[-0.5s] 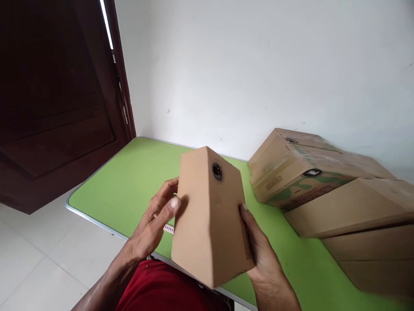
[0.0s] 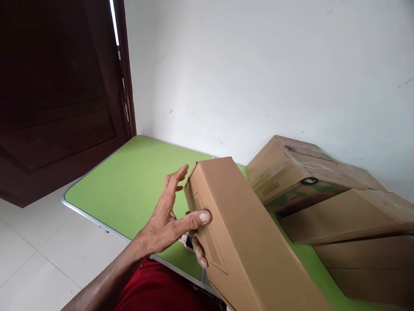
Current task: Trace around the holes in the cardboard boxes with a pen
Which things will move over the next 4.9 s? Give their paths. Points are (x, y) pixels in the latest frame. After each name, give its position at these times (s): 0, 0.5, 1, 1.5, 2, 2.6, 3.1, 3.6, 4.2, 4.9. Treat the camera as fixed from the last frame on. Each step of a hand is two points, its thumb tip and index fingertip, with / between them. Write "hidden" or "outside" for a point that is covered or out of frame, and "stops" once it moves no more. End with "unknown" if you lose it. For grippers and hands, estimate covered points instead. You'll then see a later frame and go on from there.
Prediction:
small cardboard box with a white label: (243, 238) (193, 238) (216, 213) (207, 224) (197, 227) (182, 201) (130, 177) (132, 182) (164, 206) (193, 229)
gray and black pen: (196, 209) (196, 209) (196, 209) (196, 209) (196, 209) (196, 209) (196, 209) (195, 216) (269, 195) (221, 240)
left hand: (204, 209)/(191, 167) (180, 202)/(182, 175) (189, 227)/(179, 178) (190, 225)/(178, 180) (177, 204)/(174, 189) (166, 206)/(160, 188) (125, 183)/(121, 180) (125, 186)/(121, 184) (150, 204)/(146, 194) (182, 230)/(176, 208)

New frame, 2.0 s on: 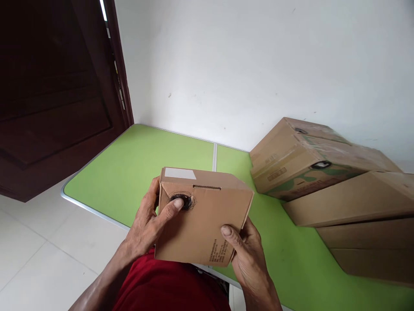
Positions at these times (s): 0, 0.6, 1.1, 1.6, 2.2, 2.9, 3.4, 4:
small cardboard box with a white label: (202, 217) (185, 191) (129, 169) (131, 173) (165, 197) (197, 219) stops
gray and black pen: (199, 197) (199, 197) (199, 197) (198, 204) (278, 181) (230, 234) (240, 232) (253, 242)
left hand: (180, 195)/(176, 179) (168, 198)/(161, 178) (122, 175)/(118, 172) (123, 179)/(119, 176) (151, 196)/(146, 185) (187, 223)/(179, 199) (187, 224)/(178, 200) (183, 220)/(176, 197)
right hand: (222, 222)/(220, 205) (214, 192)/(210, 184) (197, 211)/(196, 210) (196, 196)/(194, 190) (246, 174)/(248, 174) (199, 216)/(196, 200) (206, 213)/(207, 198) (210, 219)/(209, 214)

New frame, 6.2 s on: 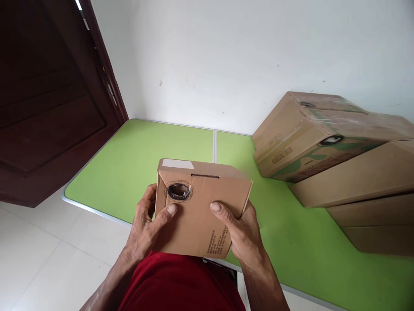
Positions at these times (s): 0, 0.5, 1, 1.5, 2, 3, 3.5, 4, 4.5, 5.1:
small cardboard box with a white label: (199, 209) (198, 209) (194, 211) (198, 209) (202, 210) (209, 204) (215, 198) (184, 186) (203, 178) (184, 192)
left hand: (175, 201)/(169, 189) (182, 194)/(176, 187) (174, 197)/(167, 193) (182, 200)/(172, 193) (186, 205)/(175, 194) (193, 210)/(176, 189) (196, 218)/(178, 178) (157, 192)/(160, 181) (145, 190)/(172, 190) (168, 192)/(163, 179)
right hand: (207, 202)/(212, 184) (204, 206)/(215, 187) (199, 206)/(210, 185) (201, 205)/(212, 186) (206, 208)/(217, 188) (202, 206)/(263, 181) (213, 198)/(267, 167) (205, 205)/(215, 177) (232, 199)/(219, 186) (221, 213)/(211, 194)

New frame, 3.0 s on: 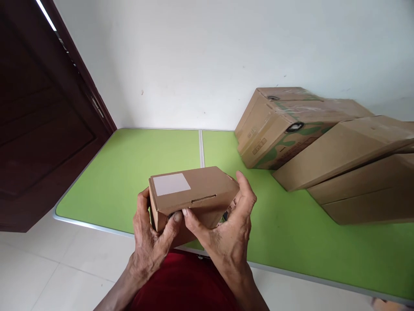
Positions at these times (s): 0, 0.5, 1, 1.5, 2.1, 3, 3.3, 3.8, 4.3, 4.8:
small cardboard box with a white label: (192, 200) (195, 194) (168, 186) (183, 177) (169, 193) (143, 188) (148, 189) (161, 190) (154, 187) (152, 199)
black smartphone: (230, 203) (230, 203) (230, 203) (230, 203) (230, 203) (224, 198) (229, 200) (245, 205) (172, 213) (171, 205)
left hand: (178, 209)/(161, 191) (180, 215)/(162, 181) (141, 196)/(147, 185) (129, 196)/(158, 192) (152, 195)/(151, 183) (130, 192)/(127, 187) (135, 194)/(130, 188) (150, 193)/(143, 183) (154, 195)/(149, 188) (156, 198)/(151, 192)
right hand: (186, 203)/(237, 172) (192, 194)/(237, 159) (184, 201)/(196, 174) (207, 192)/(201, 183) (200, 207)/(196, 191) (220, 206)/(235, 201) (224, 204)/(237, 198) (241, 214)/(233, 203) (167, 222)/(165, 211) (164, 216)/(165, 204)

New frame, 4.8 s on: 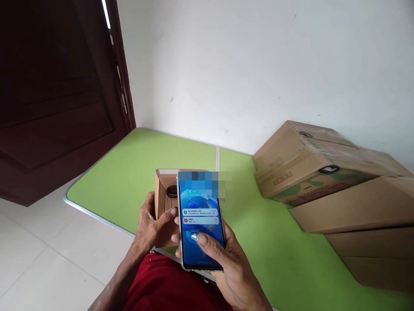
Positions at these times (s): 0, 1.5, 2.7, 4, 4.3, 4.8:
small cardboard box with a white label: (169, 206) (174, 200) (182, 204) (224, 236) (221, 241) (234, 240)
black smartphone: (201, 220) (232, 231) (232, 230) hidden hidden hidden
left hand: (177, 207)/(167, 198) (165, 200)/(156, 190) (174, 203)/(163, 192) (200, 226)/(196, 204) (200, 221)/(194, 203) (200, 221)/(196, 206)
right hand: (195, 230)/(189, 216) (226, 223)/(223, 224) (239, 229)/(239, 232) (261, 247)/(248, 222) (251, 252)/(235, 224) (266, 250)/(255, 226)

